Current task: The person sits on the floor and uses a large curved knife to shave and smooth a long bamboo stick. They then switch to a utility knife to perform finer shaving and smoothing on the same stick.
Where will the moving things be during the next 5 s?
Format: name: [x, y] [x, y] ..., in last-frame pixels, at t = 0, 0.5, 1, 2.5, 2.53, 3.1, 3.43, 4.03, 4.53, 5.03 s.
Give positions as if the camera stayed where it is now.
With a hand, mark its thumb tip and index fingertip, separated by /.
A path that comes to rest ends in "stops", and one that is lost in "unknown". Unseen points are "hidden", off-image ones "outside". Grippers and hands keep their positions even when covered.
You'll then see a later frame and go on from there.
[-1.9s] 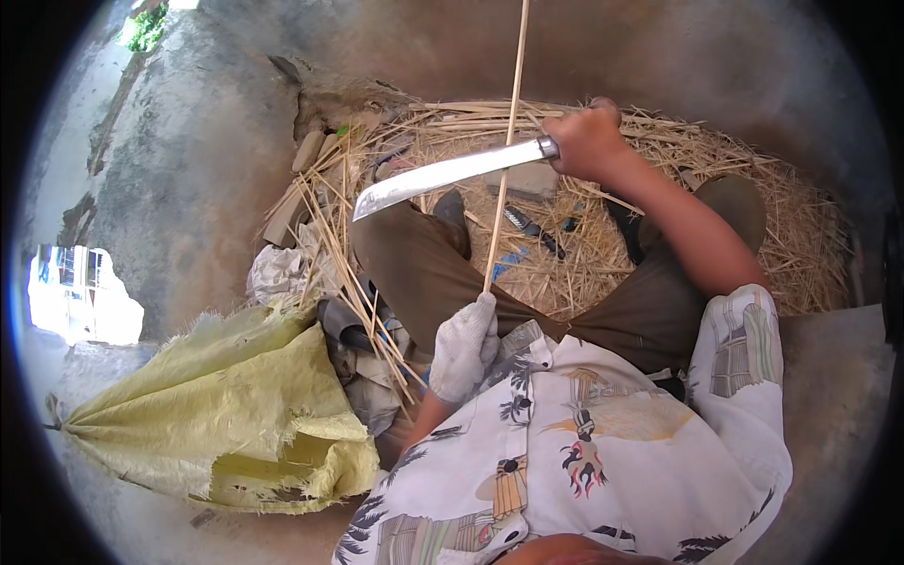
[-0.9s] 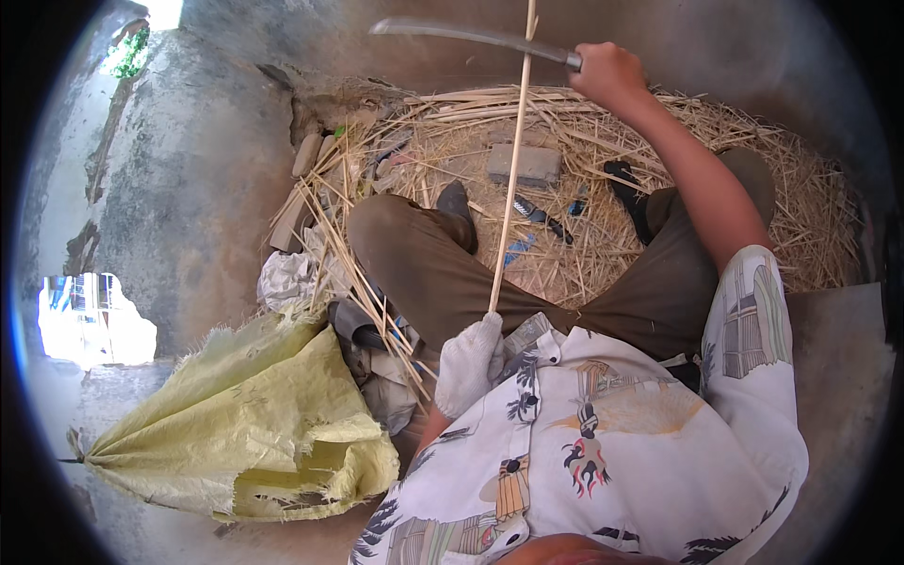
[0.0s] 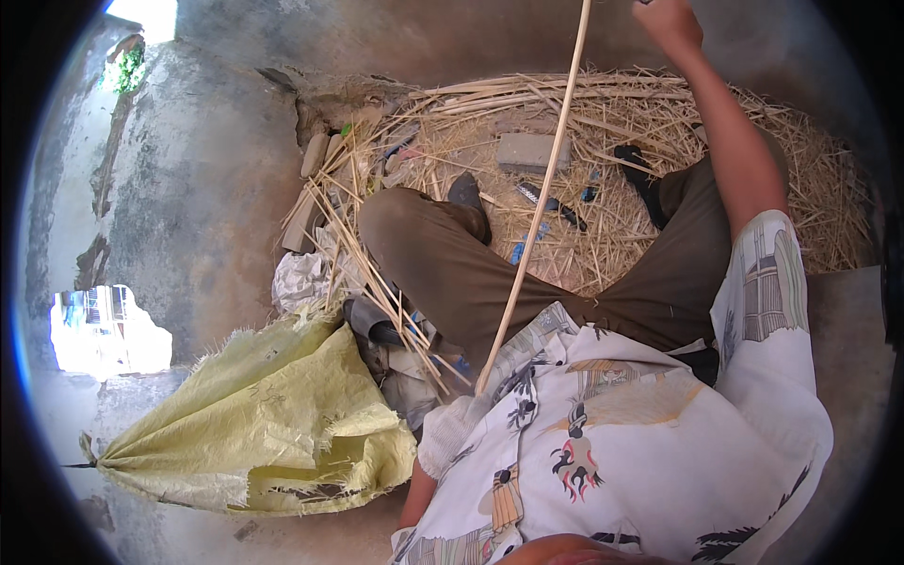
large curved knife: [644, 1] [494, 5] [481, 60] outside outside [475, 48] [473, 12] [465, 31] outside outside
long thin bamboo stick: [548, 184] [535, 137] [519, 126] [542, 128] [540, 126] [533, 107] [537, 99] [526, 92] [534, 106] [517, 127]
left hand: [481, 396]/[478, 415] [508, 344]/[503, 372] [500, 333]/[498, 371] [488, 330]/[490, 369] [488, 325]/[497, 362] [529, 177]/[536, 237] [531, 178]/[538, 239] [525, 180]/[533, 240] [527, 218]/[534, 268] [507, 281]/[515, 329]
right hand: [634, 6]/[645, 8] [589, 36]/[603, 35] [576, 41]/[592, 34] [599, 2]/[613, 4] [596, 6]/[609, 6] [566, 36]/[581, 24] [570, 24]/[587, 18] [554, 29]/[566, 19] [560, 44]/[568, 37] outside/[624, 6]

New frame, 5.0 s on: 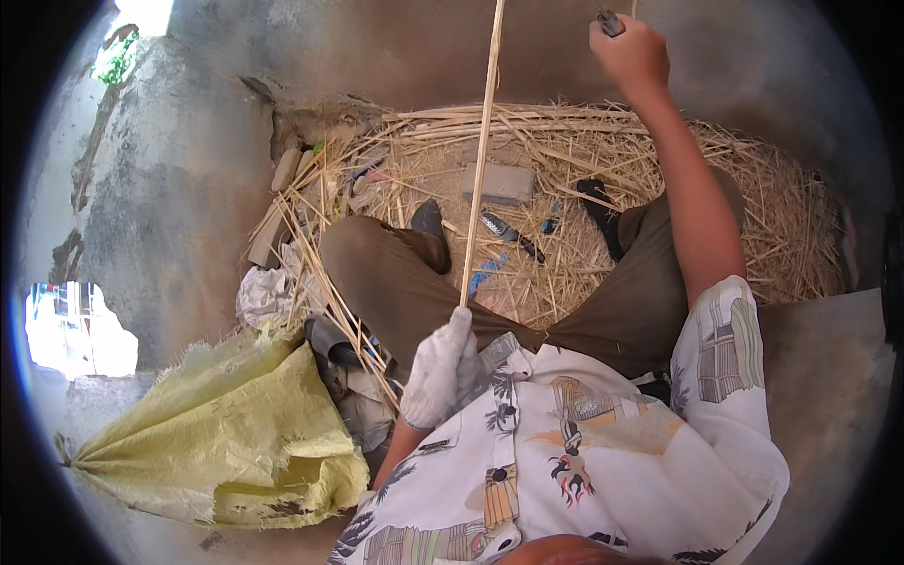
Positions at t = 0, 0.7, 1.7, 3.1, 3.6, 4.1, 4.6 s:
large curved knife: [607, 17] [414, 152] [421, 122] [430, 96] [433, 91] [434, 171] outside
long thin bamboo stick: [480, 162] [451, 170] [462, 171] [471, 170] [475, 164] [467, 184] [493, 169]
left hand: [459, 314]/[466, 359] [451, 215]/[471, 251] [459, 225]/[477, 263] [472, 281]/[469, 253] [476, 305]/[473, 291] [462, 310]/[473, 340] [450, 329]/[461, 357]
right hand: [592, 31]/[603, 43] [508, 128]/[519, 120] [520, 116]/[532, 111] [519, 102]/[530, 96] [521, 106]/[530, 102] [518, 119]/[529, 113] [620, 37]/[630, 62]

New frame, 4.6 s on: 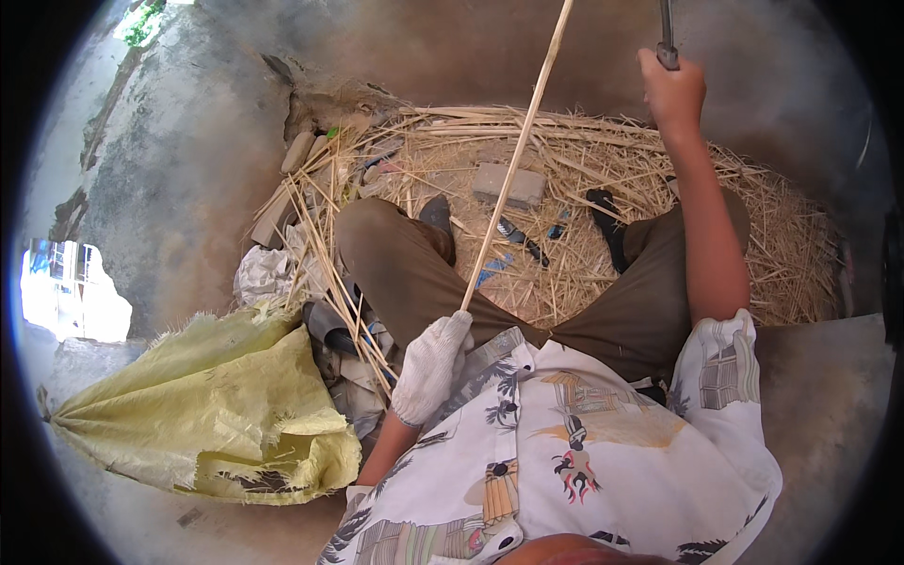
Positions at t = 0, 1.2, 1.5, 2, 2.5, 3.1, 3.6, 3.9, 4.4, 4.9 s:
large curved knife: [665, 17] [528, 110] [520, 142] [533, 141] [549, 168] [592, 25] outside [598, 121] hidden [541, 85]
long thin bamboo stick: [514, 167] [556, 154] [550, 152] [560, 156] [568, 142] [586, 155] [614, 161] [613, 158] [633, 167] [552, 135]
left hand: [458, 318]/[465, 347] [559, 171]/[555, 205] [553, 170]/[550, 206] [563, 176]/[559, 215] [564, 182]/[558, 221] [576, 196]/[567, 231] [591, 208]/[581, 248] [591, 228]/[586, 252] [598, 220]/[595, 256] [548, 166]/[557, 192]
right hand: [646, 55]/[653, 79] [611, 135]/[617, 129] [602, 142]/[610, 138] [621, 118]/[630, 121] [642, 156]/[651, 149] [672, 98]/[682, 98] [698, 53]/[709, 54] [683, 102]/[692, 107] [823, 99]/[818, 110] [616, 117]/[626, 116]

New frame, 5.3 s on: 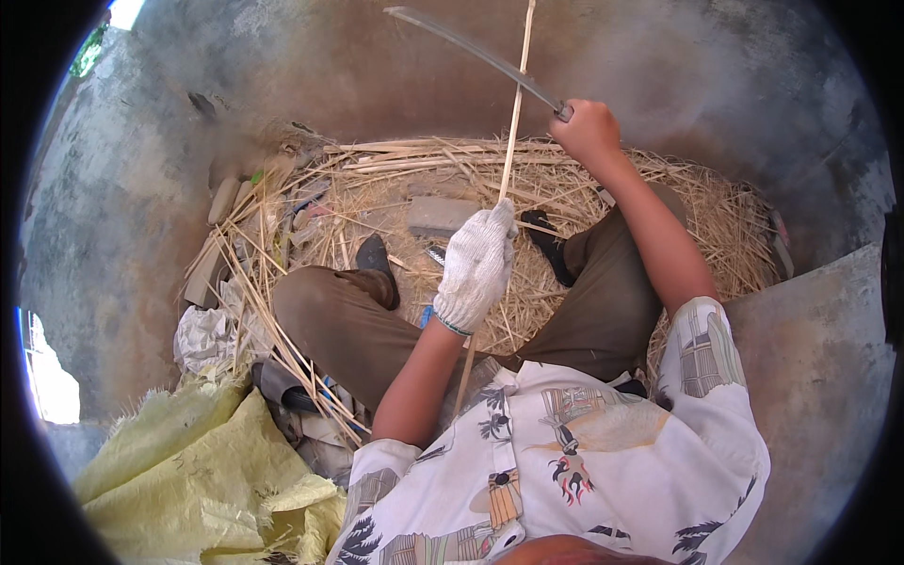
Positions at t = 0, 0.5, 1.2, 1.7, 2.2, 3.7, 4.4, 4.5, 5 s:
large curved knife: [506, 68] [479, 108] [460, 178] [460, 177] [465, 135] [453, 190] [492, 189] [521, 192] [518, 224]
long thin bamboo stick: [504, 186] [493, 186] [489, 191] [491, 193] [490, 191] [460, 210] [506, 216] [478, 226] [487, 233]
left hand: [504, 211]/[507, 236] [497, 211]/[497, 237] [491, 206]/[498, 233] [499, 220]/[496, 234] [495, 215]/[500, 244] [453, 332]/[458, 360] [483, 324]/[483, 354] [472, 317]/[475, 344] [475, 317]/[479, 339]
right hand: [551, 126]/[561, 125] [541, 143]/[549, 139] [531, 161]/[537, 153] [534, 152]/[541, 144] [536, 143]/[545, 138] [527, 155]/[532, 144] [537, 176]/[537, 161] [544, 182]/[543, 167] [558, 226]/[553, 211]

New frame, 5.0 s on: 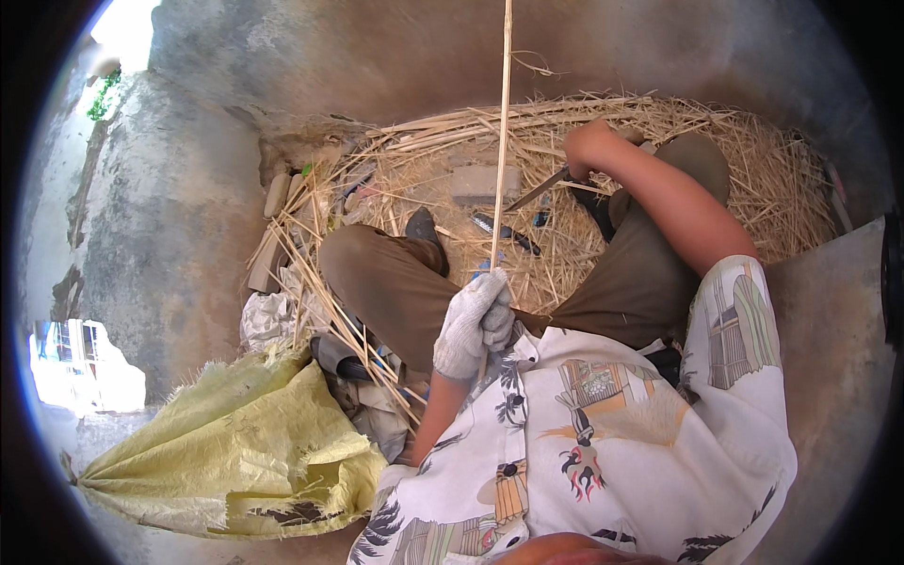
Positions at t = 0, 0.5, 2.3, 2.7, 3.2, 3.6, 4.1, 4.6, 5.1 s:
large curved knife: [551, 182] [561, 207] [476, 110] [487, 78] [505, 75] [498, 101] [508, 63] [524, 44] [516, 66]
long thin bamboo stick: [500, 191] [503, 192] [473, 191] [494, 196] [507, 196] [505, 195] [511, 192] [528, 183] [523, 181]
left hand: [494, 275]/[501, 298] [498, 276]/[501, 298] [472, 267]/[489, 281] [494, 272]/[498, 295] [509, 275]/[512, 292] [505, 277]/[510, 292] [519, 290]/[510, 298] [512, 314]/[513, 293] [511, 326]/[511, 296]
right hand: [591, 181]/[586, 166] [595, 196]/[594, 181] [546, 119]/[551, 114] [555, 100]/[559, 93] [570, 93]/[575, 84] [563, 99]/[565, 91] [573, 83]/[576, 79] [585, 76]/[592, 72] [586, 75]/[591, 70]

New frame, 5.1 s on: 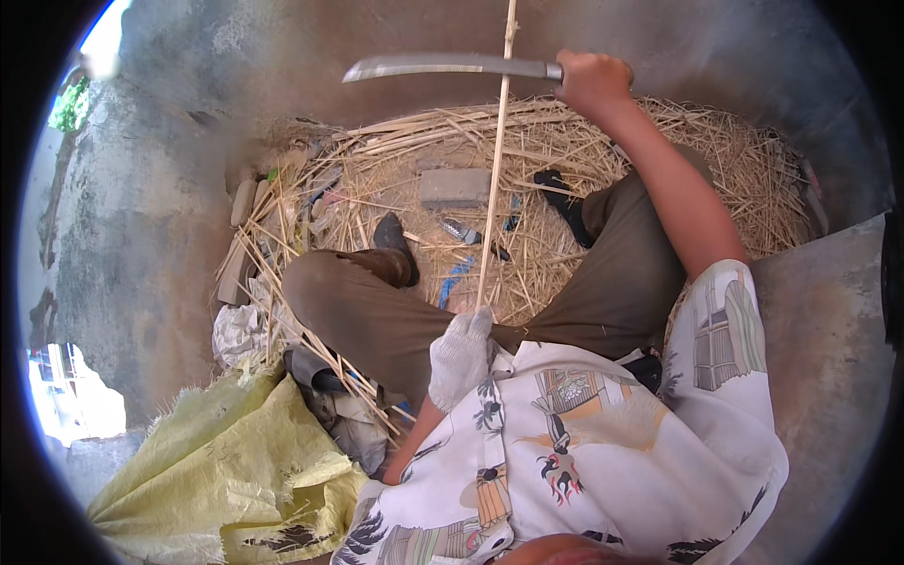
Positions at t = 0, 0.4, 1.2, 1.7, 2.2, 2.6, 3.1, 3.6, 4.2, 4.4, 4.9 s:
large curved knife: [487, 65] [558, 4] [465, 69] [469, 56] [474, 63] [456, 109] [453, 115] [477, 63] [511, 27] [491, 46] [490, 72]
long thin bamboo stick: [494, 186] [511, 175] [476, 178] [488, 186] [488, 190] [476, 193] [475, 191] [480, 199] [502, 193] [491, 191] [495, 192]
left hand: [486, 336]/[484, 306] [487, 343]/[487, 320] [467, 306]/[470, 337] [476, 307]/[477, 335] [474, 303]/[478, 332] [468, 305]/[470, 334] [465, 306]/[467, 339] [470, 307]/[469, 339] [480, 312]/[476, 344] [476, 311]/[473, 341] [474, 318]/[472, 348]
right hand: [562, 75]/[567, 70] [604, 41]/[611, 40] [539, 84]/[549, 79] [538, 82]/[545, 73] [541, 86]/[545, 74] [528, 102]/[531, 91] [529, 98]/[530, 87] [541, 77]/[543, 72] [567, 55]/[571, 50] [561, 65]/[565, 59] [574, 56]/[579, 53]

